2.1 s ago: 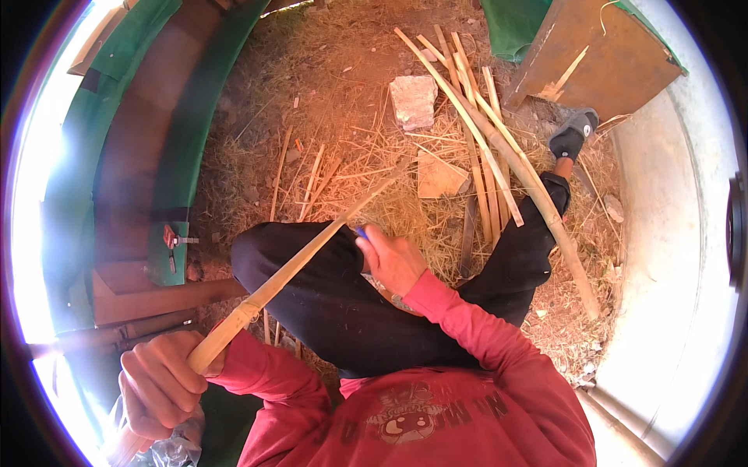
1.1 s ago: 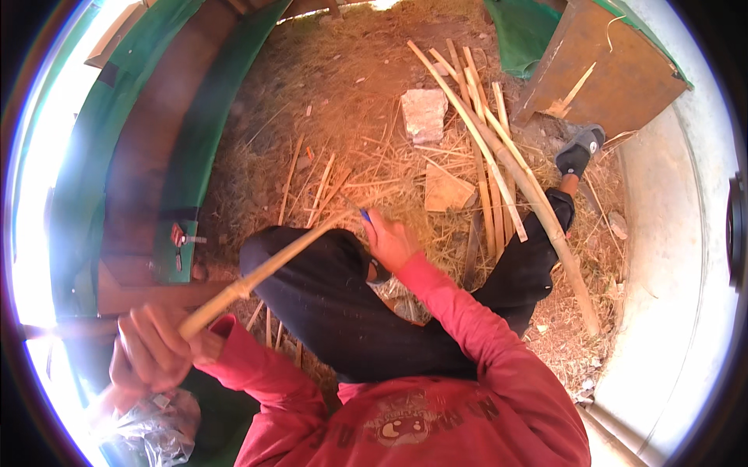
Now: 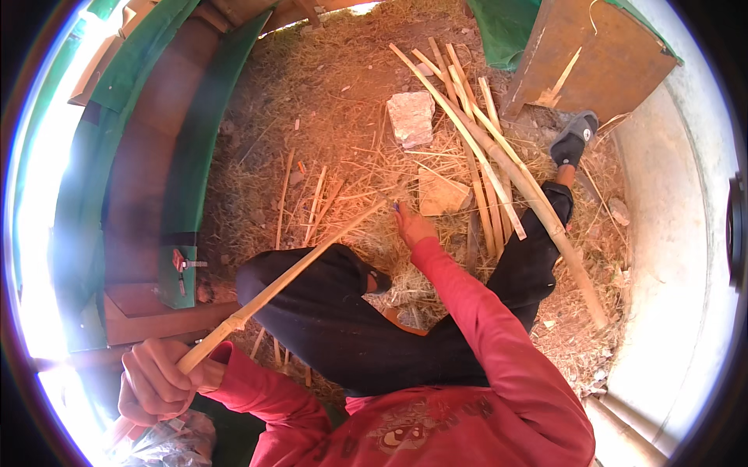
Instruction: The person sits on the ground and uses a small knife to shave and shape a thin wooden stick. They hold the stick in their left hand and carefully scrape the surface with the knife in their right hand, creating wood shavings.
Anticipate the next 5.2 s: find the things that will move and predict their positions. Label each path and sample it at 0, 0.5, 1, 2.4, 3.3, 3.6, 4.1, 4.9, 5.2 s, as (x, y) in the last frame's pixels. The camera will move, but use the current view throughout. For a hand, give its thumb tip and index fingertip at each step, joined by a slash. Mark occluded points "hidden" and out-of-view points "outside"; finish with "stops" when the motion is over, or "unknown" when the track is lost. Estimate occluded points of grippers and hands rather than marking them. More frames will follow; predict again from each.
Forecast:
long flat bamboo strip: (259, 301) (248, 355) (264, 412) (262, 380) (248, 370) (249, 361) (247, 358) (253, 326) (253, 324)
small blue-handled knife: (396, 208) (358, 281) (352, 305) (375, 266) (378, 245) (372, 242) (392, 229) (393, 235) (393, 237)
left hand: (134, 438)/(161, 416) outside/(195, 432) outside/(235, 448) (204, 443)/(205, 428) (188, 435)/(197, 423) (181, 428)/(194, 418) (176, 421)/(194, 418) (154, 404)/(175, 406) (133, 398)/(172, 410)
right hand: (396, 215)/(404, 213) (361, 291)/(360, 284) (356, 312)/(366, 306) (367, 277)/(377, 271) (375, 252)/(383, 243) (368, 247)/(376, 236) (384, 237)/(393, 230) (420, 230)/(429, 227) (398, 248)/(400, 244)

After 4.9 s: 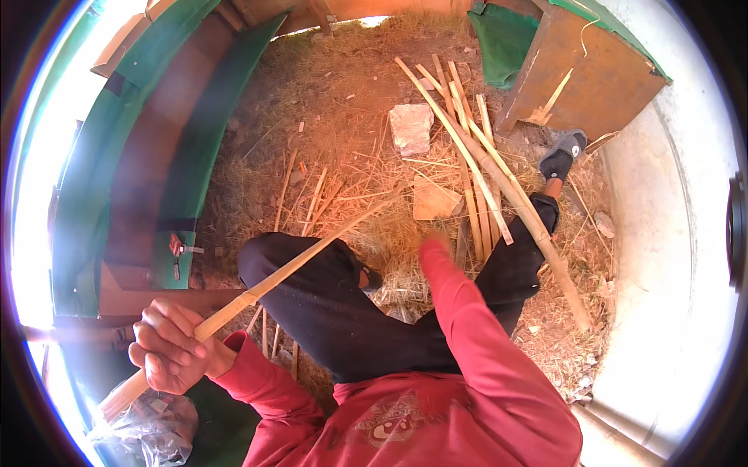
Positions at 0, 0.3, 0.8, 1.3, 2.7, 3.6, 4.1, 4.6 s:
long flat bamboo strip: (262, 288) (263, 285) (270, 305) (273, 312) (270, 299) (273, 296) (269, 285) (261, 294)
small blue-handled knife: (390, 230) (391, 232) (339, 270) (353, 257) (340, 253) (354, 246) (361, 229) (405, 239)
left hand: (151, 355)/(171, 364) (130, 345)/(169, 365) (133, 361)/(181, 377) (131, 357)/(175, 368) (127, 343)/(168, 358) (127, 340)/(163, 355) (121, 337)/(162, 353) (124, 318)/(163, 334)
right hand: (414, 233)/(422, 231) (395, 241)/(396, 239) (343, 273)/(355, 269) (351, 265)/(364, 262) (342, 262)/(355, 256) (362, 250)/(372, 242) (359, 244)/(370, 240) (401, 245)/(408, 243)

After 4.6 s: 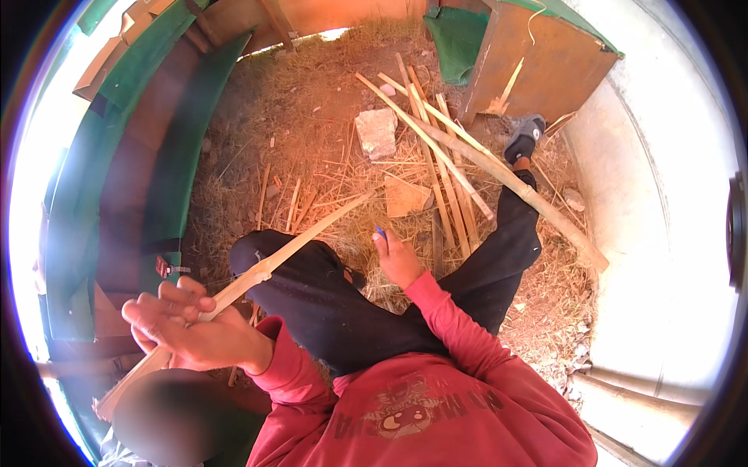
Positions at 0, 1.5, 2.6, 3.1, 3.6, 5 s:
long flat bamboo strip: (259, 271) (260, 258) (258, 262) (262, 260) (255, 260) (258, 247)
small blue-handled knife: (380, 232) (344, 228) (323, 241) (341, 224) (354, 224) (347, 207)
left hand: (132, 305)/(170, 319) (118, 295)/(158, 316) (117, 302)/(155, 321) (116, 300)/(150, 316) (117, 298)/(153, 321) (110, 277)/(144, 304)
right hand: (377, 238)/(383, 237) (344, 230)/(351, 225) (330, 241)/(339, 235) (338, 232)/(347, 227) (352, 234)/(357, 227) (351, 211)/(353, 213)

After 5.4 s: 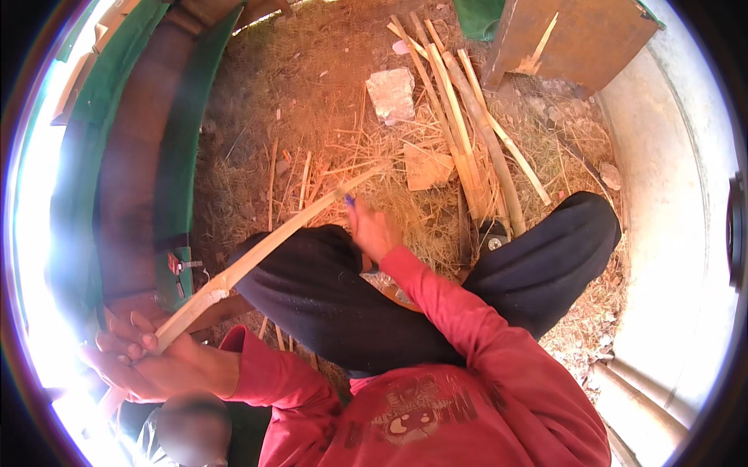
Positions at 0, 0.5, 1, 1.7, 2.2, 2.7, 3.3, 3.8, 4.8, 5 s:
long flat bamboo strip: (234, 273) (217, 263) (204, 249) (203, 242) (195, 223) (205, 209) (168, 211) (189, 175) (206, 203) (208, 220)
small blue-handled knife: (349, 200) (345, 192) (356, 187) (353, 185) (376, 206) (362, 190) (377, 175) (378, 183) (351, 185) (363, 187)
left hand: (84, 344)/(124, 360) (86, 311)/(95, 313) (61, 281)/(85, 297) (64, 282)/(86, 290) unknown
right hand: (353, 208)/(361, 207) (354, 198)/(363, 189) (354, 194)/(361, 186) (354, 192)/(363, 185) (374, 212)/(382, 212) (361, 196)/(370, 191) (376, 185)/(379, 185) (373, 176)/(375, 182) (351, 192)/(360, 188) (359, 197)/(369, 193)

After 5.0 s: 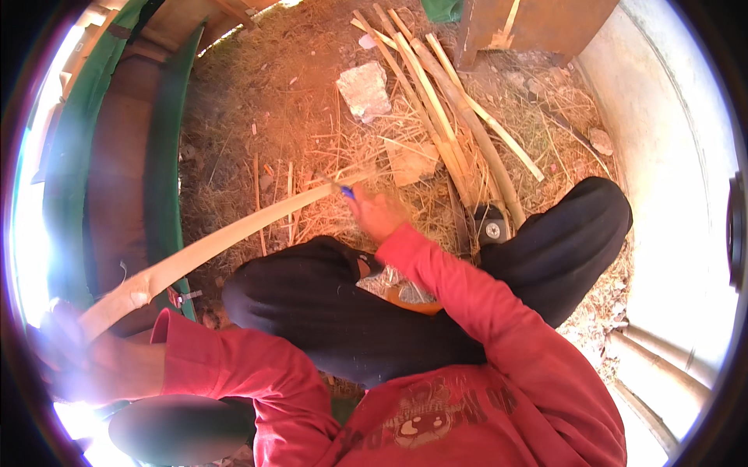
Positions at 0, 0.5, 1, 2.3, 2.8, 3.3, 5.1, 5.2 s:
long flat bamboo strip: (189, 257) (160, 264) (174, 241) (173, 298) (192, 294) (202, 290) (194, 281) (193, 280)
small blue-handled knife: (347, 191) (361, 178) (352, 178) (286, 233) (306, 225) (335, 210) (372, 188) (362, 190)
right hand: (345, 203)/(354, 197) (360, 184)/(372, 184) (353, 185)/(364, 184) (304, 246)/(312, 230) (315, 239)/(325, 226) (341, 223)/(348, 209) (370, 193)/(379, 191) (360, 195)/(369, 192)

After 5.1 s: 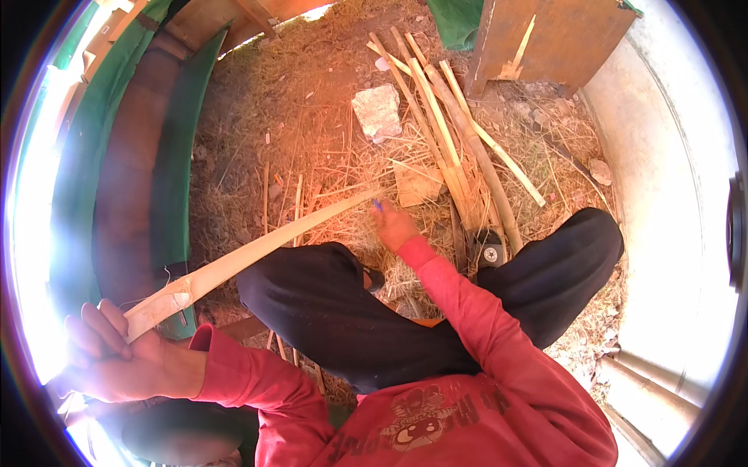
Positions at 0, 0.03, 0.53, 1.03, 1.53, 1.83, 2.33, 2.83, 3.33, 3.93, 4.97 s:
long flat bamboo strip: (210, 276) (210, 275) (221, 278) (202, 281) (215, 268) (207, 262) (224, 237) (217, 227) (219, 239) (221, 253) (212, 253)
small blue-handled knife: (378, 205) (368, 208) (359, 210) (367, 201) (368, 201) (381, 204) (371, 192) (376, 198) (404, 206) (378, 200) (375, 202)
right hand: (375, 211)/(384, 209) (366, 211)/(375, 210) (359, 214)/(369, 211) (365, 205)/(369, 212) (367, 208)/(376, 204) (371, 198)/(373, 211) (372, 199)/(382, 196) (372, 200)/(379, 201) (402, 210)/(408, 209) (373, 200)/(379, 202) (376, 206)/(384, 202)

